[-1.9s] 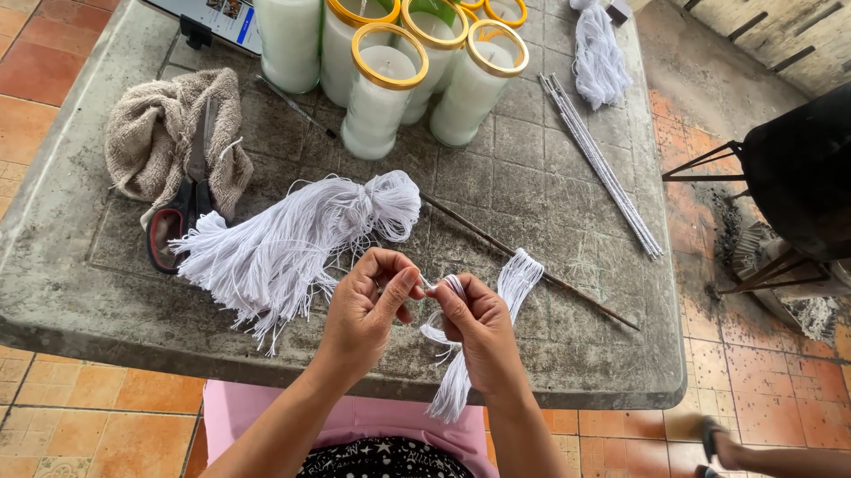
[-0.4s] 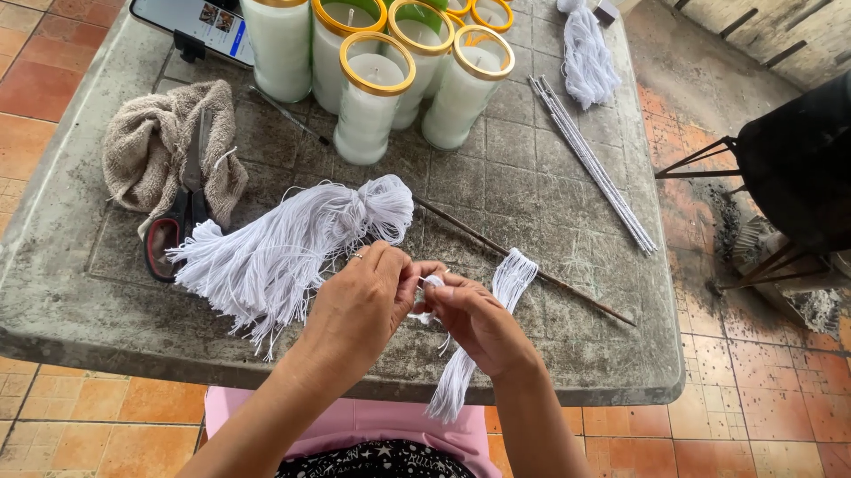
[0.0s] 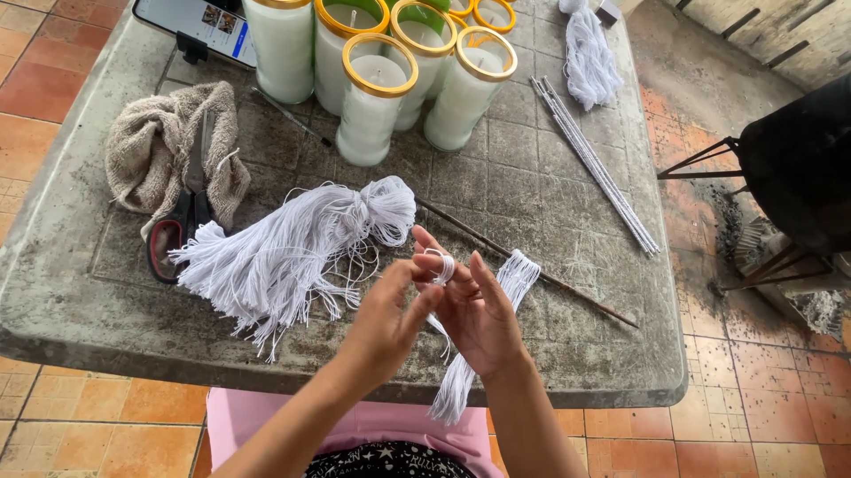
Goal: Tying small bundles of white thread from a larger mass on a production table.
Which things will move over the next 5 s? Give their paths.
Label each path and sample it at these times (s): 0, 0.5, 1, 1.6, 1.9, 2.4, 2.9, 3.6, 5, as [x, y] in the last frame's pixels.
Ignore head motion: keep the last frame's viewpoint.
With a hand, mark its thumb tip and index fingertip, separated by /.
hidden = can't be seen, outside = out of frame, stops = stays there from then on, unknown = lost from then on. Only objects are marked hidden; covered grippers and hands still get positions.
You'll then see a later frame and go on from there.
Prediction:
small bunch of looped white threads: [440, 272] [425, 306] [444, 270] [413, 260] [423, 280] [482, 337] [483, 332] [407, 267] [408, 283]
large knotted mass of white thread: [293, 246] [293, 246] [293, 246] [268, 240] [277, 244] [268, 245] [275, 252] [275, 252] [269, 255]
single white thread strand: hidden hidden hidden hidden [382, 257] [423, 285] [423, 289] [391, 312] [398, 336]
left hand: [428, 279]/[427, 288] [395, 341]/[387, 362] [370, 278]/[368, 288] [363, 222]/[371, 218] [368, 230]/[370, 228] [366, 243]/[372, 247] [374, 255]/[386, 244] [386, 263]/[391, 259] [369, 250]/[381, 244]
right hand: [478, 260]/[414, 260] [476, 252]/[458, 244] [426, 235]/[427, 241] [386, 238]/[390, 241] [407, 277]/[411, 289] [497, 348]/[498, 353] [486, 353]/[490, 352] [388, 289]/[395, 276] [388, 281]/[399, 282]

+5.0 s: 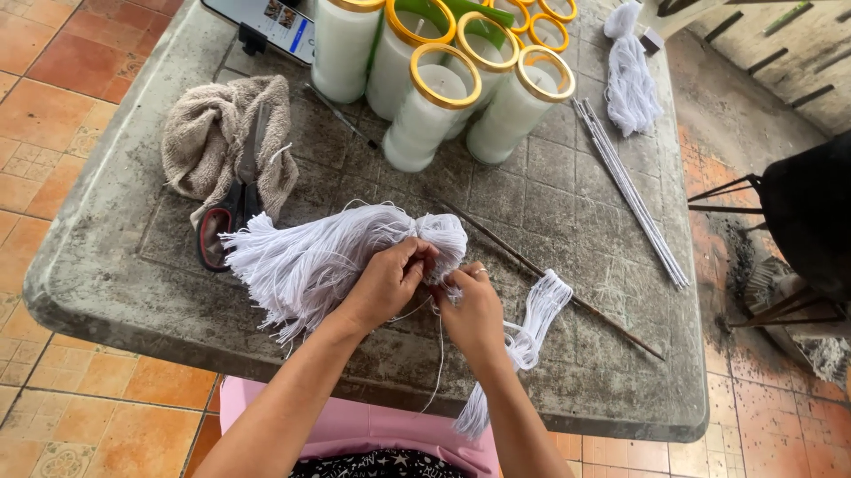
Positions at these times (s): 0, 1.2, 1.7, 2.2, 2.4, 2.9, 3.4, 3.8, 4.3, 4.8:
small bunch of looped white threads: [453, 293] [550, 290] [594, 333] [586, 335] [589, 337] [560, 339] [520, 316] [504, 305] [508, 299] [512, 298]
large knotted mass of white thread: [335, 256] [360, 247] stops
single white thread strand: [440, 345] [512, 290] [496, 299] [466, 266] [464, 265] [478, 323] [463, 310] [469, 319] [462, 310] [462, 318]
left hand: [424, 259]/[436, 254] [494, 286]/[509, 266] [371, 279]/[384, 282] [295, 201]/[295, 194] [280, 184]/[283, 182] [446, 283]/[456, 275] [452, 300]/[443, 286] [487, 292]/[471, 289] [450, 304]/[441, 297] [457, 310]/[448, 303]
right hand: [434, 290]/[445, 292] [543, 286]/[537, 290] [685, 286]/[672, 289] [659, 286]/[646, 285] [654, 288]/[644, 284] [583, 334]/[574, 336] [506, 294]/[500, 294] [493, 286]/[485, 293] [493, 280]/[486, 285] [501, 285]/[497, 284]

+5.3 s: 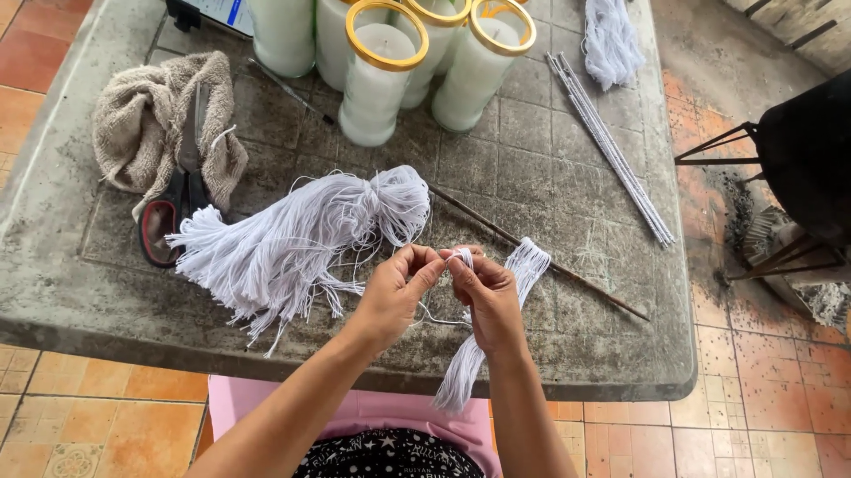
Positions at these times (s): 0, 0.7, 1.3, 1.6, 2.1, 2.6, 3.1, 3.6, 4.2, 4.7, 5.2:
small bunch of looped white threads: [463, 263] [461, 254] [545, 240] [545, 237] [538, 251] [555, 238] [515, 222] [473, 254] [446, 266] [456, 275] [473, 276]
single white thread strand: [436, 285] [436, 298] [449, 246] [451, 246] [439, 250] [449, 251] [444, 235] [422, 244] [438, 262] [434, 270] [432, 288]
left hand: [443, 260]/[441, 269] [440, 269]/[436, 271] [373, 249]/[381, 243] [378, 252]/[376, 256] [361, 243]/[361, 234] [361, 263]/[363, 263] [398, 231]/[394, 230] [407, 240]/[405, 244] [436, 259]/[434, 266] [434, 260]/[426, 266] [438, 318]/[443, 316]
right hand: [453, 262]/[445, 256] [448, 253]/[443, 254] [572, 231]/[569, 230] [566, 230]/[563, 231] [554, 244]/[554, 246] [572, 228]/[570, 229] [497, 216]/[503, 193] [507, 218]/[500, 227] [450, 264]/[445, 265] [423, 281]/[425, 272] [431, 286]/[427, 279]

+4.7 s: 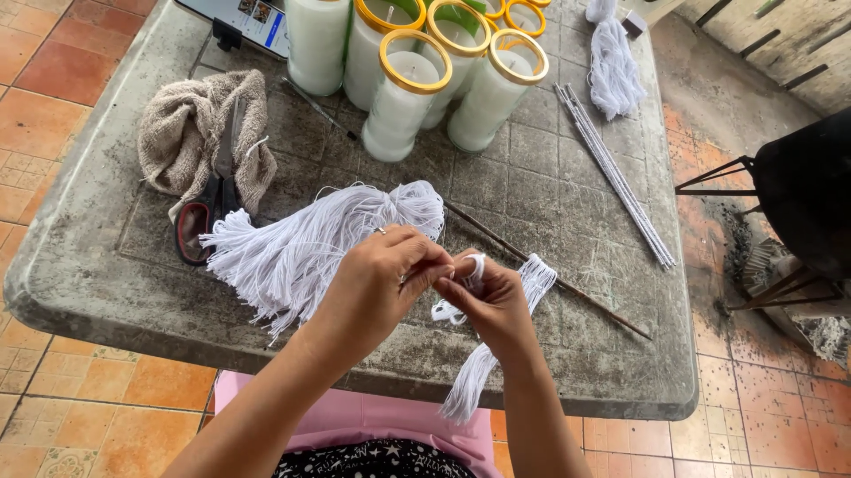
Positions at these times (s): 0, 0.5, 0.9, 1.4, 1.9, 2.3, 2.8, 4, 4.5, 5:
small bunch of looped white threads: [465, 281] [484, 278] [484, 285] [469, 277] [470, 279] [464, 286] [452, 286] [460, 276] [468, 278] [474, 277]
single white thread strand: [445, 275] [445, 289] [418, 291] [457, 281] [459, 268] [454, 272] [444, 281] [447, 271] hidden hidden
left hand: [447, 264]/[440, 269] [449, 319]/[453, 318] [442, 284]/[452, 274] [450, 284]/[448, 287] [443, 277]/[458, 264] [449, 281]/[454, 279] [436, 274]/[431, 272] [439, 267]/[445, 253] [462, 280]/[464, 259] [458, 291]/[448, 297]
right hand: [434, 286]/[436, 278] [445, 287]/[441, 280] [449, 290]/[454, 287] [443, 274]/[445, 277] [457, 272]/[455, 278] [466, 268]/[456, 281] [458, 274]/[448, 284] [454, 272]/[453, 277] [483, 251]/[453, 253] [505, 249]/[475, 232]

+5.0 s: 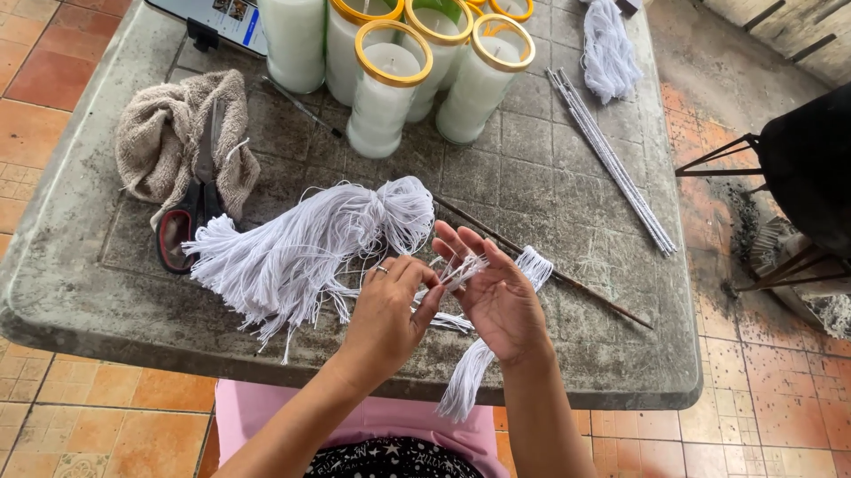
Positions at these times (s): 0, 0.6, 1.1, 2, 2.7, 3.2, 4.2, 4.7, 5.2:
small bunch of looped white threads: [460, 275] [479, 269] [461, 268] [458, 262] [530, 254] [483, 279] [458, 292] [455, 296] [555, 302]
single white thread strand: hidden hidden hidden [412, 250] [480, 281] [427, 308] [424, 286] [421, 288] [467, 285]
left hand: [444, 290]/[435, 296] [375, 302]/[367, 288] [385, 268]/[388, 265] [371, 234]/[388, 221] [463, 282]/[494, 272] [381, 295]/[382, 292] [419, 286]/[420, 289] [413, 279]/[419, 278] [380, 306]/[393, 297]
right hand: [490, 245]/[459, 228] [523, 237]/[481, 223] [471, 236]/[457, 222] [427, 267]/[431, 264] [504, 245]/[511, 247] [472, 284]/[471, 274] [418, 302]/[436, 300] [414, 305]/[432, 307] [588, 250]/[596, 268]

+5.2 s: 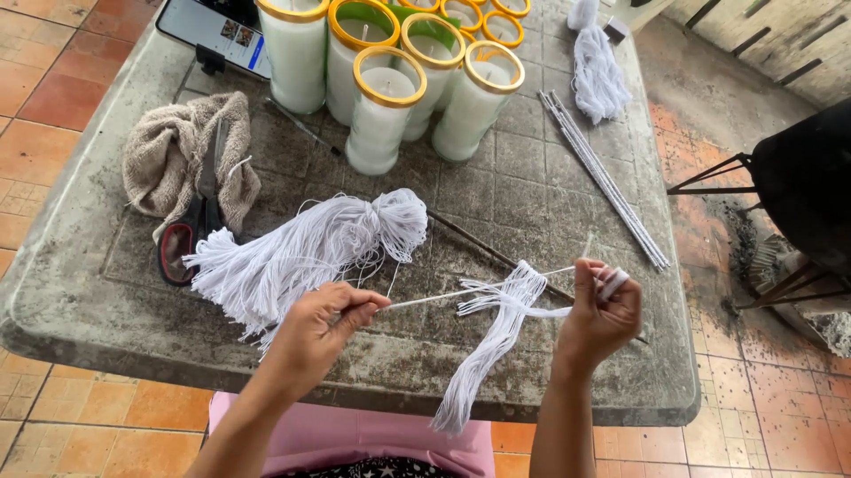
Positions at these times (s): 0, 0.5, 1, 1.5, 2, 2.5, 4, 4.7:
small bunch of looped white threads: [545, 311] [543, 314] [494, 291] [446, 291] [461, 318] [468, 303] stops
single white thread strand: [459, 293] [413, 322] [416, 338] [408, 321] [385, 378] [431, 303] [419, 308] [423, 312]
left hand: [374, 313]/[387, 304] [342, 282]/[347, 283] [399, 284]/[411, 285] [405, 339]/[404, 326] [421, 324]/[416, 291] [438, 331]/[426, 315] [419, 311]/[415, 307] [415, 312]/[409, 307]
right hand: [576, 260]/[584, 277] [594, 264]/[589, 277] [499, 289]/[481, 279] [402, 308]/[395, 304] [431, 323]/[430, 318] [436, 305]/[444, 304] [424, 322]/[434, 303] [430, 317]/[438, 295]

